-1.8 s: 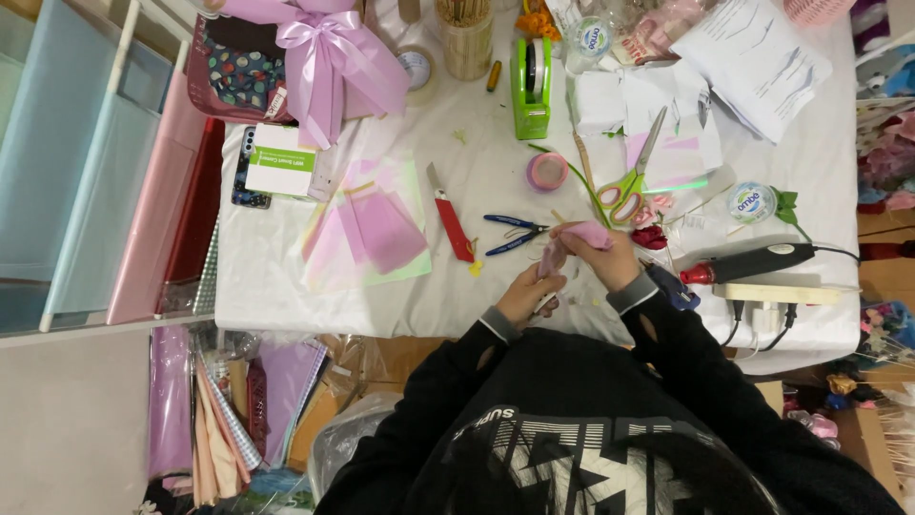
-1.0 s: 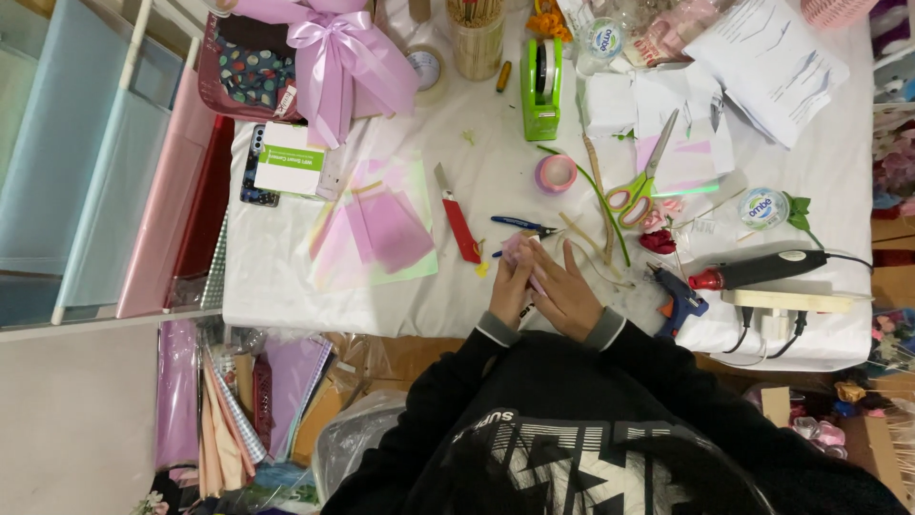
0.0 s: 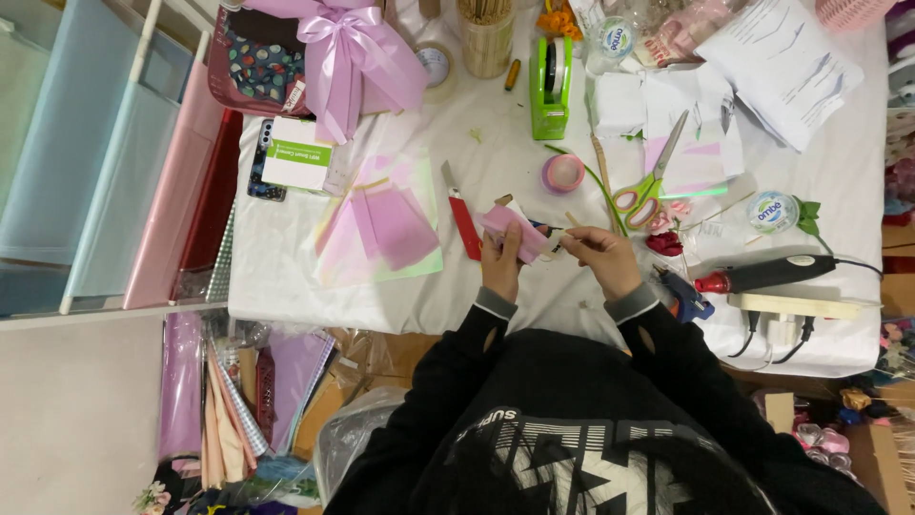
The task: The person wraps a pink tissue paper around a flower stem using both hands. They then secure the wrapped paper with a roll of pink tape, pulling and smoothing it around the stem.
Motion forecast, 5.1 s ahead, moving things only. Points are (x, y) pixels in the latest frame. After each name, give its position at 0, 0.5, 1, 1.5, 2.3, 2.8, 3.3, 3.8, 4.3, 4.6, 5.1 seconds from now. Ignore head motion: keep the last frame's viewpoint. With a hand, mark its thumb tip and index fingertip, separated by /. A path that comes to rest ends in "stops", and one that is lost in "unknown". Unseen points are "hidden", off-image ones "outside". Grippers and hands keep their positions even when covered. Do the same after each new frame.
small pink paper-wrapped bundle: (513, 233) (497, 245) (422, 242) (406, 263) (464, 276) (489, 336) (528, 330) (557, 282) (559, 274) (560, 266) (582, 255)
left hand: (517, 223)/(511, 212) (508, 236)/(499, 215) (430, 242)/(418, 226) (413, 255)/(412, 248) (472, 281)/(462, 258) (504, 338)/(504, 271) (546, 339)/(538, 262) (552, 319)/(554, 235) (578, 285)/(558, 256) (562, 278)/(546, 258) (566, 263)/(560, 246)
right hand: (564, 240)/(566, 232) (513, 239)/(519, 228) (489, 251)/(491, 238) (499, 261)/(502, 256) (482, 271)/(499, 246) (493, 307)/(485, 288) (540, 302)/(546, 299) (569, 274)/(568, 262) (569, 260)/(571, 258) (567, 281)/(560, 249) (581, 218)/(586, 230)

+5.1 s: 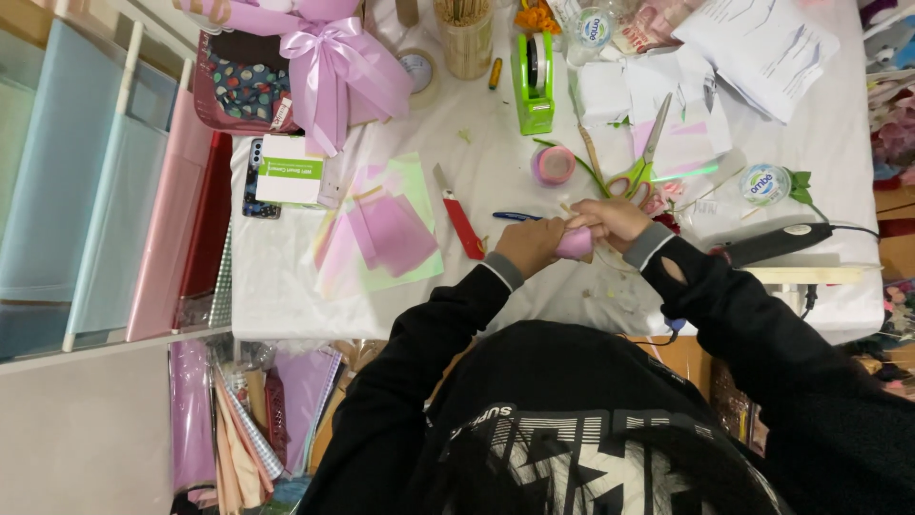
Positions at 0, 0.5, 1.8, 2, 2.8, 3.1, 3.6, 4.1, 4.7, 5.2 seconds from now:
small pink paper-wrapped bundle: (575, 242) (544, 253) (507, 236) (506, 237) (533, 251) (531, 252) (575, 281) (544, 263) (540, 265) (510, 238)
left hand: (560, 251)/(553, 234) (551, 272)/(539, 258) (527, 250)/(520, 250) (522, 252)/(518, 253) (551, 277)/(539, 273) (536, 231)/(537, 265) (588, 292)/(561, 300) (544, 236)/(551, 270) (539, 234)/(545, 278) (516, 241)/(507, 247)
right hand: (570, 205)/(577, 216) (546, 237)/(540, 234) (573, 238)/(579, 235) (582, 233)/(577, 227) (539, 255)/(548, 265) (539, 248)/(553, 259) (576, 248)/(578, 249) (549, 247)/(554, 246) (551, 255)/(565, 269) (586, 238)/(598, 235)

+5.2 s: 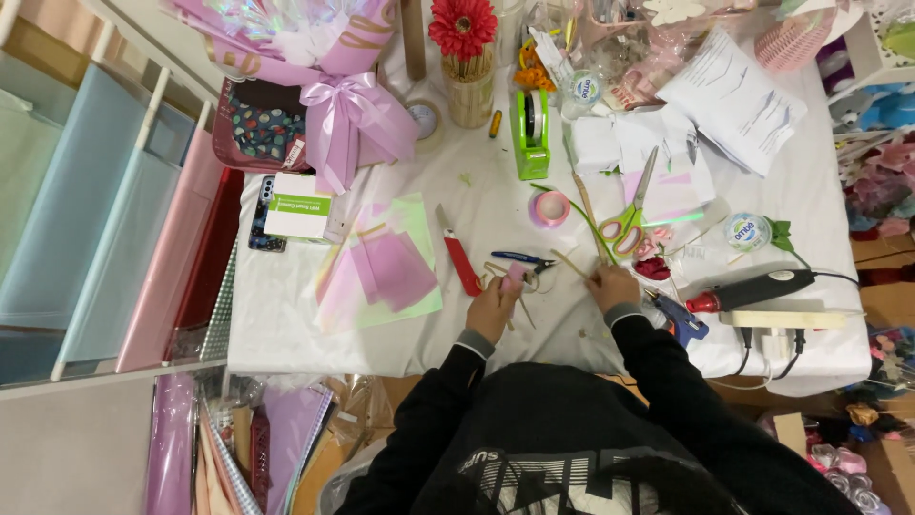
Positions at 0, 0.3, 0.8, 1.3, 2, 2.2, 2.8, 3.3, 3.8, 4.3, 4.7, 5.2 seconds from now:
small pink paper-wrapped bundle: (513, 279) (517, 276) (524, 286) (514, 282) (560, 301) (562, 306) (534, 286) (510, 254) (530, 159) (496, 165) (486, 206) (530, 212)
thin gold strip: (572, 266) (548, 267) (535, 283) (520, 293) hidden hidden hidden hidden hidden hidden hidden hidden
left hand: (519, 282)/(510, 287) (523, 271)/(516, 285) (514, 276)/(522, 295) (500, 264)/(519, 292) (554, 312)/(545, 297) (554, 315)/(550, 297) (529, 291)/(526, 274) (505, 261)/(500, 247) (529, 165)/(524, 173) (502, 165)/(500, 175) (484, 197)/(491, 219) (523, 188)/(531, 208)
right hand: (585, 280)/(597, 278) (567, 269)/(560, 261) (531, 286)/(533, 302) (533, 296)/(530, 307) (557, 282)/(558, 284) (561, 286)/(563, 288) (535, 307)/(545, 311) (549, 145)/(555, 157) (541, 145)/(553, 153) (548, 212)/(548, 225) (532, 210)/(534, 226) (536, 218)/(535, 231)

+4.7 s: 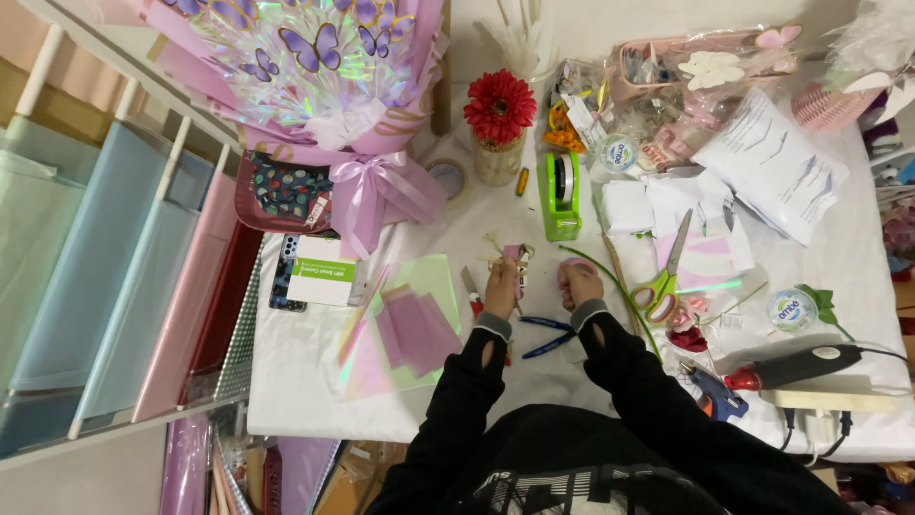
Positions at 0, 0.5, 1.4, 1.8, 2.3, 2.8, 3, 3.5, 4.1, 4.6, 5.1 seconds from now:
small pink paper-wrapped bundle: (513, 263) (562, 276) (561, 273) (556, 273) (550, 264) (576, 273) (578, 278) (580, 283) (579, 282) (577, 282) (616, 333)
left hand: (512, 255)/(518, 275) (556, 253)/(564, 272) (561, 262)/(560, 279) (553, 261)/(554, 279) (541, 254)/(544, 272) (574, 273)/(567, 255) (572, 281)/(568, 262) (575, 287)/(570, 263) (577, 292)/(568, 264) (563, 281)/(571, 275) (611, 350)/(601, 336)
right hand: (561, 266)/(562, 283) (568, 280)/(565, 293) (559, 230)/(566, 235) (563, 227)/(559, 231) (598, 215)/(591, 214) (576, 305)/(579, 275) (580, 306)/(596, 301) (584, 307)/(607, 303) (585, 302)/(598, 311) (618, 350)/(611, 337) (615, 314)/(613, 307)

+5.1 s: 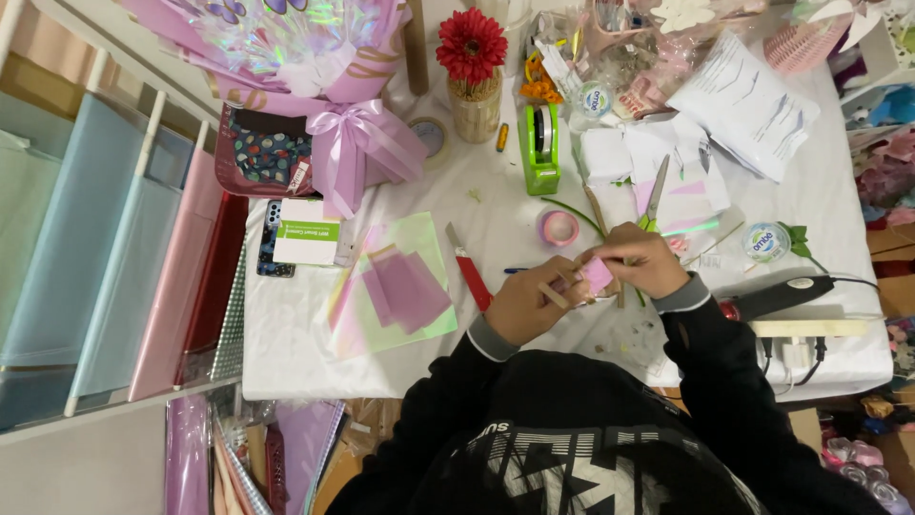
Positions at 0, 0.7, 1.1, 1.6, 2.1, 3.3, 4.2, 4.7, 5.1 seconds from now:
small pink paper-wrapped bundle: (593, 278) (581, 296) (580, 285) (579, 293) (573, 313) (572, 241) (558, 261) (547, 244) (542, 244)
left hand: (588, 289)/(578, 279) (580, 308)/(567, 287) (578, 294)/(562, 274) (584, 293)/(573, 285) (584, 297)/(583, 301) (481, 238)/(480, 243) (555, 277)/(536, 255) (540, 263)/(521, 229) (530, 267)/(520, 233)
right hand: (594, 263)/(591, 256) (572, 276)/(566, 250) (574, 270)/(570, 261) (577, 274)/(577, 269) (589, 299)/(583, 300) (581, 242)/(584, 238) (559, 257)/(561, 245) (574, 241)/(574, 243) (568, 250)/(574, 234)

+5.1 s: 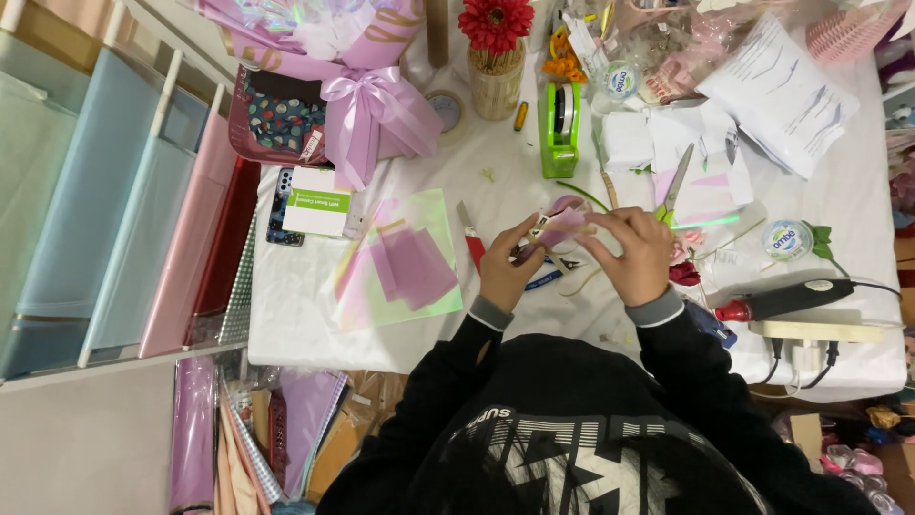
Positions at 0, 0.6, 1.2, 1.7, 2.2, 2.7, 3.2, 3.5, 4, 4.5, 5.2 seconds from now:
small pink paper-wrapped bundle: (553, 227) (555, 242) (535, 233) (560, 268) (571, 273) (517, 251) (526, 204) hidden hidden hidden (539, 189)
left hand: (540, 251)/(532, 215) (554, 256)/(538, 234) (533, 245)/(512, 229) (556, 277)/(557, 249) (562, 284)/(558, 250) (517, 263)/(505, 240) (520, 199)/(536, 155) (530, 188)/(551, 163) (529, 186)/(553, 161) (537, 188)/(557, 160) (525, 193)/(523, 172)
right hand: (580, 235)/(587, 219) (562, 265)/(568, 262) (579, 254)/(584, 245) (559, 278)/(560, 274) (553, 241)/(550, 237) (581, 161)/(590, 155) (556, 140)/(559, 149) (559, 142)/(561, 149) (569, 189)/(587, 196) (551, 201)/(556, 224) (576, 171)/(585, 195)

